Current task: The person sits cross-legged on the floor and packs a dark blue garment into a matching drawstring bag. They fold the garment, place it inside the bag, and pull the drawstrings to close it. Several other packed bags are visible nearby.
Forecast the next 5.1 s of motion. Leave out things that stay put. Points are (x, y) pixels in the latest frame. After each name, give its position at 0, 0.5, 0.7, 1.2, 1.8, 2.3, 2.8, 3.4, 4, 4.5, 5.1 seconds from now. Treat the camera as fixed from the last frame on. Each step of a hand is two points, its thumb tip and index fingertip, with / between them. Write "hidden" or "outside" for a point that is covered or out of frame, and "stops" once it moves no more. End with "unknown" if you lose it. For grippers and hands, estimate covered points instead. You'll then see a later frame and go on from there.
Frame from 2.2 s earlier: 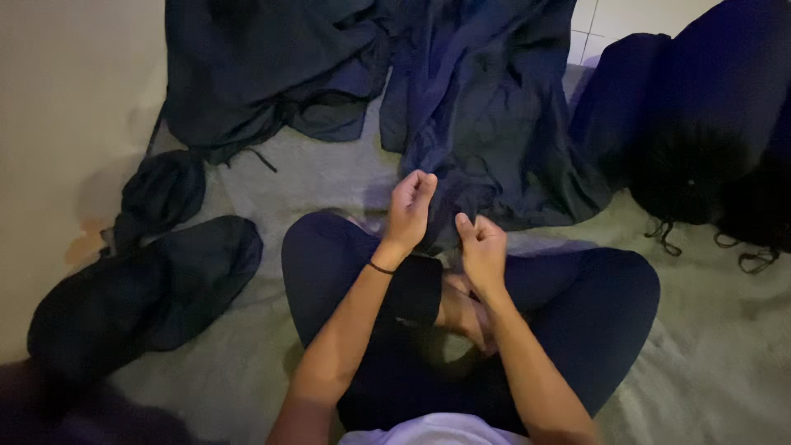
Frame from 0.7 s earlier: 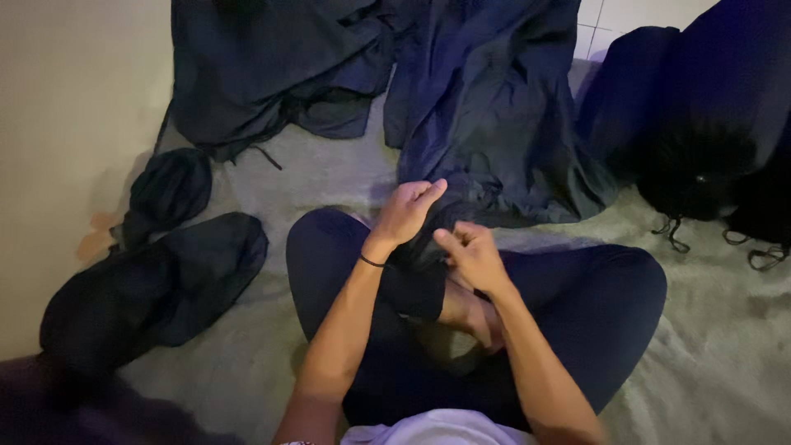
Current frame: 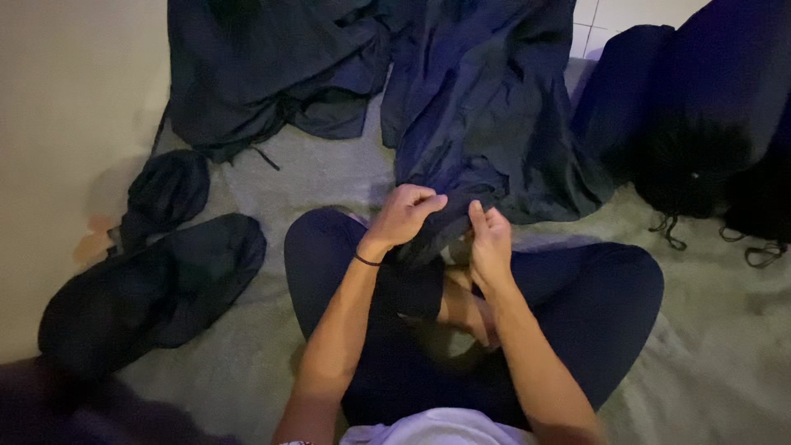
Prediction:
left hand: (444, 188)/(423, 215) (449, 185)/(430, 210) (438, 174)/(427, 206) (462, 200)/(438, 227) (468, 199)/(452, 220) (436, 176)/(437, 200) (449, 180)/(439, 208) (433, 169)/(427, 196) (420, 160)/(421, 184) (437, 172)/(428, 203) (435, 174)/(429, 198)
right hand: (480, 207)/(478, 227) (461, 208)/(465, 241) (456, 210)/(461, 241) (475, 205)/(474, 223) (480, 212)/(462, 237) (462, 212)/(465, 236) (452, 209)/(448, 216) (435, 227)/(450, 241) (438, 234)/(455, 247) (500, 195)/(501, 204) (441, 232)/(444, 239)

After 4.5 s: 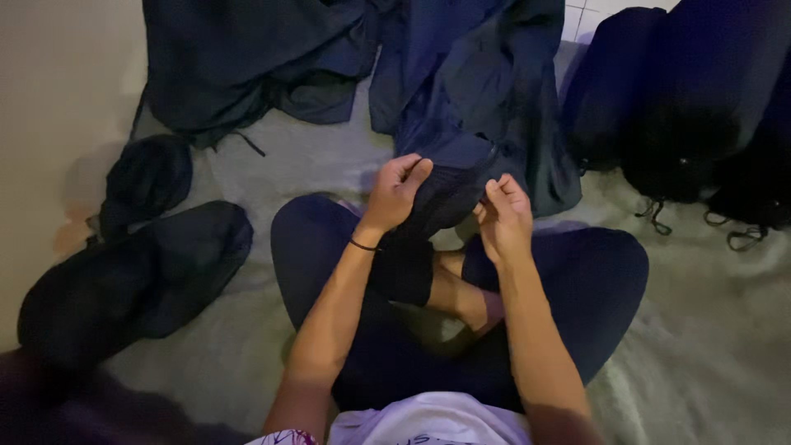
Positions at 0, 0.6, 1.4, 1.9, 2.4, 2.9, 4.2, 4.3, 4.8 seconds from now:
left hand: (427, 155)/(418, 188) (425, 158)/(419, 183) (442, 173)/(441, 187) (428, 160)/(425, 187) (439, 176)/(426, 180) (420, 159)/(422, 164) (432, 162)/(419, 187) (424, 155)/(415, 183) (462, 207)/(442, 227)
right hand: (491, 179)/(491, 189) (431, 217)/(434, 224) (480, 182)/(470, 177) (480, 185)/(470, 185) (401, 241)/(418, 248) (455, 190)/(454, 202) (429, 205)/(432, 222) (431, 204)/(432, 223) (498, 174)/(484, 173)

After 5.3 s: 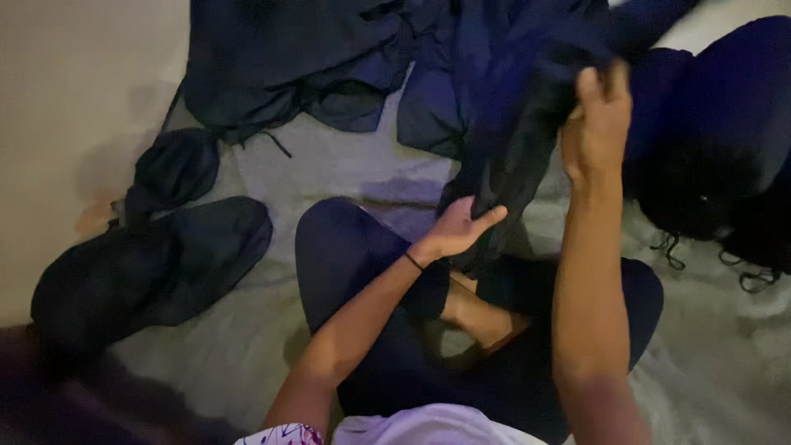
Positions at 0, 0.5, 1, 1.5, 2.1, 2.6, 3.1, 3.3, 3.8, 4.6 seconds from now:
dark blue garment: (513, 105) (489, 111) (491, 107) (490, 113) stops
left hand: (505, 210)/(503, 215) (481, 184)/(472, 203) (456, 166)/(447, 196) (465, 175)/(454, 199) (464, 189)/(472, 180) (470, 181)/(471, 197) (475, 196)/(484, 188) (482, 185)/(492, 171) (467, 186)/(470, 192) (485, 193)/(477, 175)
right hand: (586, 71)/(591, 57) (485, 226)/(488, 239) (489, 219)/(487, 233) (495, 216)/(495, 220) (511, 211)/(503, 221) (486, 219)/(486, 233) (503, 212)/(500, 227) (507, 212)/(500, 229) (484, 220)/(484, 236) (508, 211)/(503, 230)

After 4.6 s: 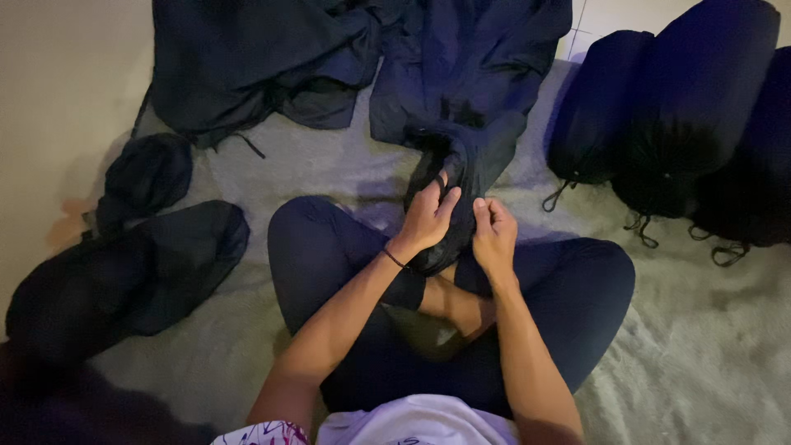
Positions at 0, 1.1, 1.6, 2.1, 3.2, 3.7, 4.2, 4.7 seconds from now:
left hand: (457, 183)/(449, 167) (457, 181)/(452, 163) (458, 187)/(452, 165) (451, 172)/(439, 158) (434, 164)/(427, 174) (438, 165)/(435, 181) (435, 165)/(436, 171) (442, 167)/(442, 174)
right hand: (481, 201)/(479, 219) (475, 190)/(493, 196) (481, 189)/(490, 209) (475, 199)/(472, 210) (478, 193)/(474, 205) (450, 209)/(458, 216) (466, 181)/(480, 209) (479, 180)/(487, 210)

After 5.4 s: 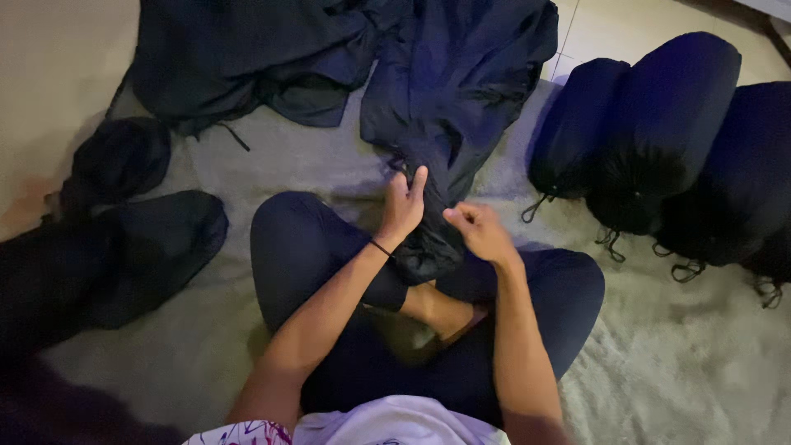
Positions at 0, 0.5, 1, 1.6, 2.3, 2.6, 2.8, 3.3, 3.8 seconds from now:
left hand: (421, 166)/(417, 191) (444, 182)/(432, 203) (447, 183)/(445, 166) (439, 177)/(446, 183) (441, 177)/(443, 174) (437, 175)/(439, 168) (400, 168)/(355, 146) (420, 176)/(431, 182) (429, 173)/(427, 187)
right hand: (447, 209)/(463, 230) (454, 196)/(460, 212) (464, 191)/(467, 204) (461, 196)/(464, 211) (468, 192)/(475, 209) (478, 188)/(478, 203) (497, 185)/(492, 197) (431, 207)/(433, 219) (465, 190)/(465, 195)

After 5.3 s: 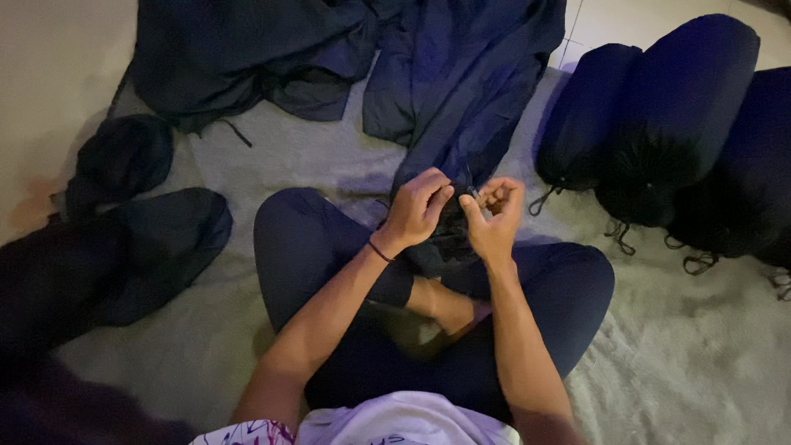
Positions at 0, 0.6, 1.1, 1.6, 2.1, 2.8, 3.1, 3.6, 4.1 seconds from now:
dark blue garment: (454, 109) (463, 103) (459, 115) (458, 123) (468, 148) (459, 146) (470, 192) (454, 208) (460, 211)
left hand: (451, 179)/(448, 196) (452, 186)/(449, 185) (365, 136)/(362, 138) (324, 127)/(319, 132) (246, 145)/(247, 147) (464, 222)/(441, 226) (347, 192)/(350, 193) (424, 159)/(369, 125) (405, 179)/(403, 179)
right hand: (468, 190)/(488, 189) (467, 187)/(472, 189) (555, 167)/(554, 178) (568, 172)/(564, 180) (666, 188)/(654, 198) (491, 183)/(491, 191) (626, 185)/(618, 194) (605, 184)/(596, 193) (638, 195)/(629, 202)

